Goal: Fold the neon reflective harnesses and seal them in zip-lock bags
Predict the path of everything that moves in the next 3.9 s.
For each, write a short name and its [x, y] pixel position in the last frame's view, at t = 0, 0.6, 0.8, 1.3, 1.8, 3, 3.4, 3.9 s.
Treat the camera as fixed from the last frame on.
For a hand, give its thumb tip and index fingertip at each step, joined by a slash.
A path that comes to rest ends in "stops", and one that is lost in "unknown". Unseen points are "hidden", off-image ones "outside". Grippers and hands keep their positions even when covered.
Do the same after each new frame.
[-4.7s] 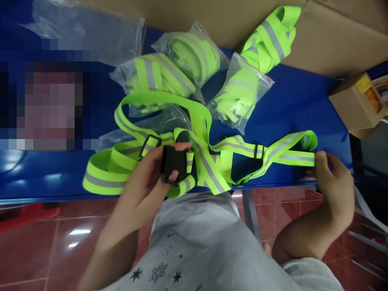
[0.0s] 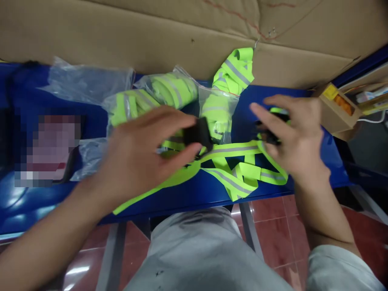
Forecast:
neon reflective harness with black buckle: [218, 160] [209, 161] [211, 165] [212, 172] [205, 165] [201, 161] [207, 160] [205, 160]
left hand: [202, 146]/[202, 129] [207, 148]/[213, 135] [213, 152]/[216, 132] [204, 156]/[211, 135] [196, 150]/[195, 136] [202, 166]/[200, 135] [196, 163]/[193, 133] [200, 167]/[201, 135]
right hand: [266, 132]/[254, 109] [228, 134]/[205, 112] [224, 137]/[204, 105] [224, 169]/[211, 109] [226, 138]/[199, 125] [225, 144]/[217, 114] [244, 135]/[231, 123] [232, 138]/[222, 116]

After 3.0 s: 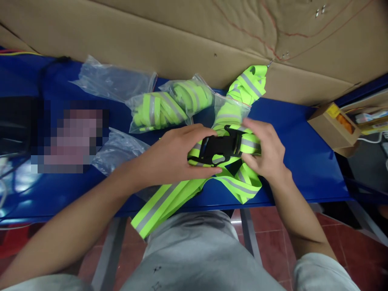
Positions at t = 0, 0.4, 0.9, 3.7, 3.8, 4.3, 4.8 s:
neon reflective harness with black buckle: [218, 162] [221, 161] [220, 161] [225, 160] hidden [238, 161] [252, 153]
right hand: [242, 148]/[240, 120] [256, 141]/[246, 129] [246, 143]/[241, 122] unknown

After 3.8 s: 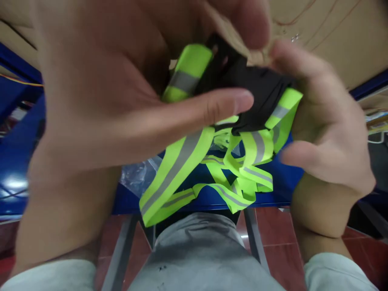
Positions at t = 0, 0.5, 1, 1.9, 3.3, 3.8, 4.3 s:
neon reflective harness with black buckle: [224, 137] [223, 153] [238, 150] [235, 147] [227, 142] [228, 142] [221, 129]
right hand: [287, 158]/[259, 57] [271, 54]/[246, 110] unknown

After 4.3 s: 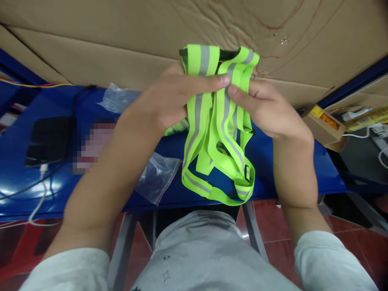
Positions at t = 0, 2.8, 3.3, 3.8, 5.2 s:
neon reflective harness with black buckle: [219, 121] [156, 104] [156, 99] [202, 118] [218, 132]
right hand: [224, 90]/[227, 102] [190, 131]/[183, 121] [189, 133]/[182, 128] unknown

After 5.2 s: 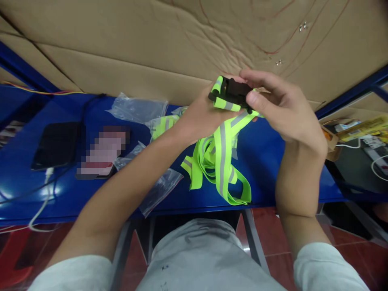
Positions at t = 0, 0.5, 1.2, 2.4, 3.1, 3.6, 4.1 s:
neon reflective harness with black buckle: [223, 141] [231, 141] [223, 142] [222, 126] [222, 131] [235, 111] [225, 112]
left hand: [248, 112]/[247, 87] [248, 121]/[250, 114] [247, 108]/[247, 114] [246, 83]/[251, 94] [240, 120]/[240, 110] [251, 130]/[250, 127] [235, 129]/[232, 116]
right hand: [251, 92]/[239, 78] [237, 107]/[248, 94] [243, 97]/[231, 82] [244, 92]/[236, 82] [230, 117]/[229, 92] [229, 102]/[235, 82] [234, 105]/[236, 79]

